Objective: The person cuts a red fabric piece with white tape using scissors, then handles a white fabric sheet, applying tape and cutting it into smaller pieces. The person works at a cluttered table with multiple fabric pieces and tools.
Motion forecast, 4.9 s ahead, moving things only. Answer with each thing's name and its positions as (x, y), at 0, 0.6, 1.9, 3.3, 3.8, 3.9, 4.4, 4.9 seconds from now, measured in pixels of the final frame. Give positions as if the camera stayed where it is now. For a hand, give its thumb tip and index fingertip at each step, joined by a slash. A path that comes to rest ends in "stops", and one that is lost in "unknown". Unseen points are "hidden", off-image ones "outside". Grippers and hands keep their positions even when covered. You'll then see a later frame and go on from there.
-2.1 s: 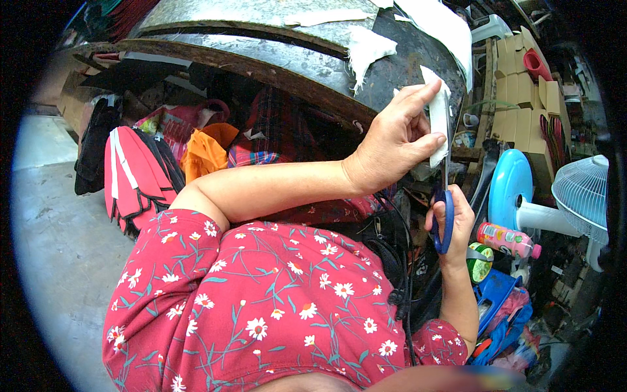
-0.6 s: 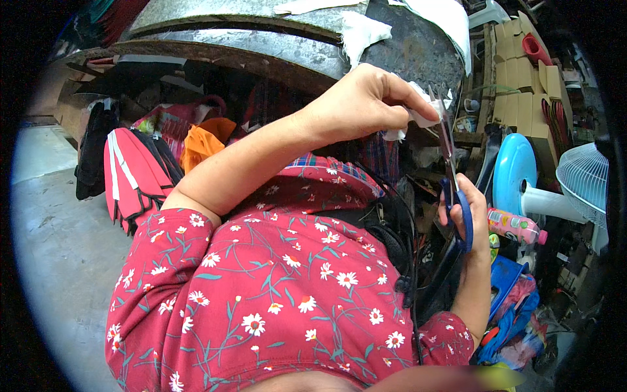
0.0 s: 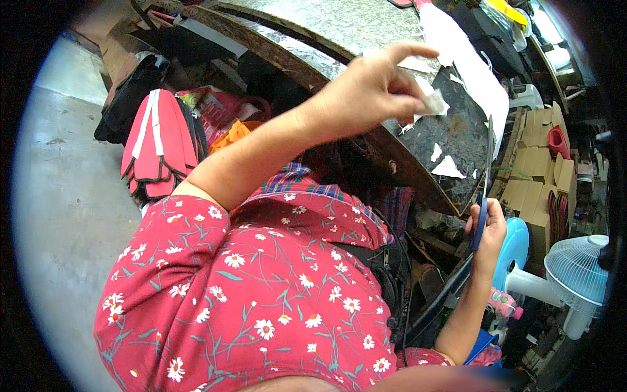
blue-handled scissors: (485, 188) (479, 171) (463, 167) (467, 216) (492, 186) (493, 185) (506, 184) (509, 181)
long white fabric strip: (421, 90) (428, 58) (397, 53) stops
frayed white fabric scrap: (431, 106) (431, 106) (433, 106) (434, 162) (447, 172) (455, 170) (466, 171) (444, 191)
left hand: (421, 114)/(437, 78) (436, 58)/(433, 52) (423, 123)/(422, 102) (457, 142)/(453, 145) (456, 145)/(457, 143) (452, 153)/(451, 150) (441, 181)/(437, 174) (455, 164)/(458, 156)
right hand: (470, 205)/(475, 207) (467, 187)/(473, 191) (457, 183)/(471, 193) (464, 244)/(452, 235) (475, 208)/(467, 191) (465, 206)/(467, 187) (469, 190)/(484, 179) (468, 197)/(484, 180)

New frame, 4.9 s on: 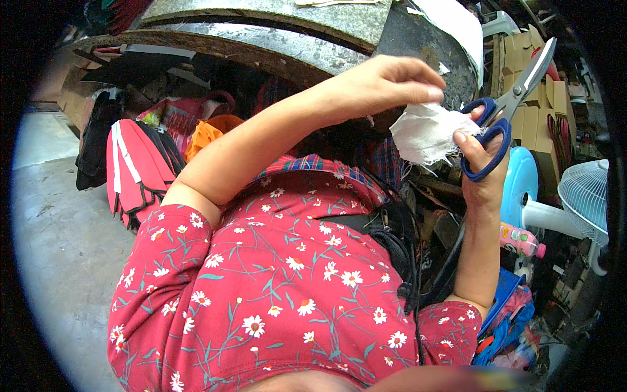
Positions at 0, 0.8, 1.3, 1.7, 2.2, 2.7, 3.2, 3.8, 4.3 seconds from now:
blue-handled scissors: (502, 108) (489, 104) (458, 141) (435, 141) (431, 133) (433, 130) (432, 128) (434, 119) (444, 129)
frayed white fabric scrap: (429, 132) (427, 142) (421, 75) (416, 64) (408, 55) (414, 54) (416, 59) (426, 61) (442, 64)
short white fabric strip: hidden hidden hidden hidden hidden hidden hidden (408, 61) (363, 41)
left hand: (434, 100)/(436, 91) (435, 125)/(439, 114) (417, 65)/(432, 50) (414, 67)/(414, 29) (411, 65)/(401, 23) (417, 71)/(407, 27) (418, 75)/(406, 30) (418, 75)/(392, 23) (372, 27)/(381, 4)
right hand: (458, 134)/(473, 111) (448, 131)/(465, 106) (466, 177)/(437, 164) (448, 171)/(424, 170) (441, 156)/(419, 160) (447, 150)/(419, 155) (441, 144)/(420, 155) (445, 131)/(423, 148) (464, 141)/(434, 158)

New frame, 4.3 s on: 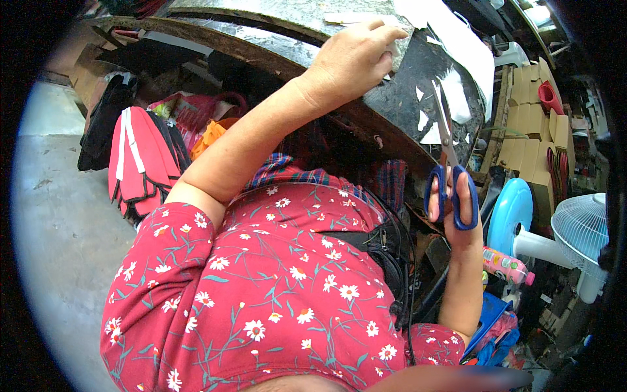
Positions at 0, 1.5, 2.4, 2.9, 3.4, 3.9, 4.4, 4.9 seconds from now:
blue-handled scissors: (449, 157) (456, 186) (510, 120) (522, 125) (522, 129) (525, 133) (482, 172) (452, 181)
frayed white fabric scrap: (455, 96) (434, 86) (455, 137) (462, 132) (459, 138) (470, 136) (454, 82) (450, 84)
short white fabric strip: (388, 69) (378, 55) stops
left hand: (394, 53)/(405, 32) (439, 82)/(446, 76) (450, 131)/(461, 123) (453, 133)/(442, 120) (448, 101)/(443, 110) (456, 146)/(459, 115) (454, 93)/(464, 72) (447, 113)/(452, 52)
right hand: (466, 171)/(435, 184) (446, 216)/(471, 202) (473, 138)/(482, 120) (479, 136)/(490, 120) (481, 145)/(492, 125) (485, 146)/(497, 128) (481, 200)/(458, 187) (453, 211)/(437, 204)

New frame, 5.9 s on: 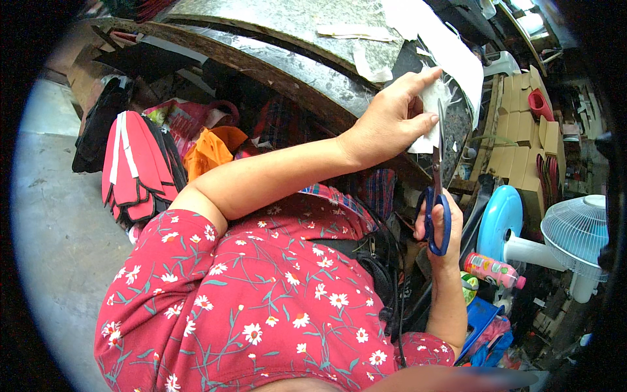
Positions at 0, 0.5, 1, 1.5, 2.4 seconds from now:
frayed white fabric scrap: (432, 106) (432, 120) (429, 119) (419, 122) (415, 130)
left hand: (436, 124)/(436, 71) (435, 135)/(433, 76) (433, 132)/(431, 88) (411, 122)/(429, 127) (401, 134)/(423, 132)
right hand: (435, 203)/(424, 207) (433, 192)/(426, 200) (435, 188)/(429, 203) (437, 203)/(427, 203) (438, 199)/(422, 212)

